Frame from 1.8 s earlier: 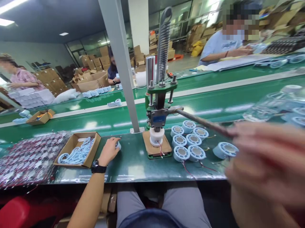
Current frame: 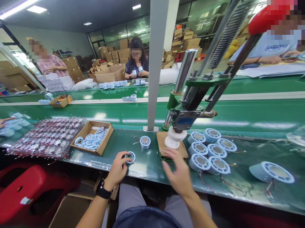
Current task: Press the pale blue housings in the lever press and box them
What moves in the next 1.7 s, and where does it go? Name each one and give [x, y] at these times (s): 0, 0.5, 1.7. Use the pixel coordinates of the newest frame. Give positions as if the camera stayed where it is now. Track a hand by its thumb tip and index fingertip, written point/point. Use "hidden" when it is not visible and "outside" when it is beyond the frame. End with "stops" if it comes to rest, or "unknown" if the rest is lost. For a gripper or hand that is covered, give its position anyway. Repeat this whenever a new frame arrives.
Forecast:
pale blue round housing: [145, 142] [152, 157] [150, 163]
pale blue slotted ring cover: [130, 157] [130, 157] [150, 159]
left hand: [123, 163]/[133, 161] [129, 164]/[132, 148] [152, 164]/[145, 148]
right hand: [166, 159]/[164, 150] [156, 165]/[147, 163] [154, 166]/[151, 153]

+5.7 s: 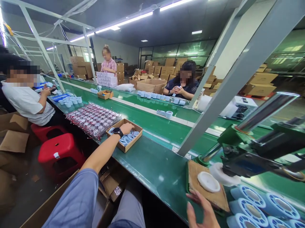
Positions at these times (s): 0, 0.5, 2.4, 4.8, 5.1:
left hand: [133, 131]/[132, 128] [135, 133]/[134, 132] [108, 114]/[111, 113] [113, 93]/[110, 93] [110, 90]/[111, 89]

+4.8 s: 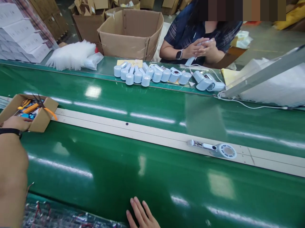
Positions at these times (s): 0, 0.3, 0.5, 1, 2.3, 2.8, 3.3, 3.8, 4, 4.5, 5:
small shiny metal disc: hidden [25, 118] [32, 137] outside hidden hidden hidden outside hidden hidden outside
left hand: [43, 112]/[32, 121] [23, 117]/[19, 117] [31, 117]/[28, 115] unknown
right hand: [127, 223]/[128, 210] outside/[127, 210] outside/[126, 212] outside/[121, 217] unknown

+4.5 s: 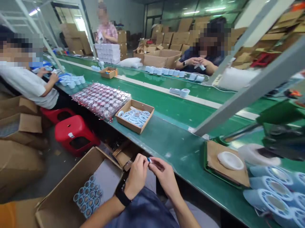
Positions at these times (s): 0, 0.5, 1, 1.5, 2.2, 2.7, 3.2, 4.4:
small shiny metal disc: [149, 160] [145, 158] [174, 144] [177, 147] [182, 151] stops
small white module with red wire: hidden hidden hidden hidden [189, 162] [191, 178] [186, 185] [181, 182]
left hand: [147, 160]/[149, 164] [96, 211]/[96, 217] [102, 190]/[102, 190] [147, 109]/[145, 109] [192, 156]/[180, 152] [191, 178]/[190, 177] [180, 184]/[188, 181] [175, 184]/[184, 179]
right hand: [149, 162]/[149, 157] [145, 161]/[147, 155] [176, 144]/[173, 142] [177, 149]/[174, 143] [183, 165]/[180, 148] [190, 183]/[190, 171] [182, 191]/[184, 176] [181, 185]/[180, 174]

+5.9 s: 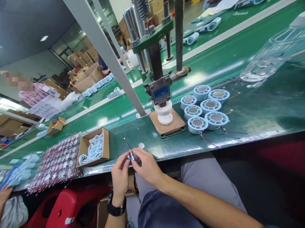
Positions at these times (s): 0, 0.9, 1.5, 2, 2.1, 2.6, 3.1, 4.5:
small white module with red wire: [132, 156] [133, 164] [137, 165] [135, 164] [135, 162] [146, 144] [148, 145] [148, 148]
left hand: [129, 158]/[129, 153] [130, 169]/[133, 161] [131, 171]/[136, 162] [130, 166]/[131, 158] [129, 165]/[129, 157] [126, 160]/[126, 154] [112, 184]/[112, 184] [141, 156]/[139, 146]
right hand: [133, 160]/[127, 154] [134, 167]/[129, 162] [136, 169]/[130, 164] [134, 167]/[129, 157] [134, 167]/[130, 156] [142, 139]/[144, 138] [143, 142]/[146, 138] [148, 144]/[145, 139]

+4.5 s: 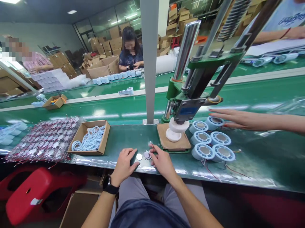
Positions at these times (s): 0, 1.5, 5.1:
left hand: [138, 161]/[138, 150] [143, 158]/[147, 153] outside
right hand: [150, 152]/[147, 146] [148, 160]/[144, 148] unknown

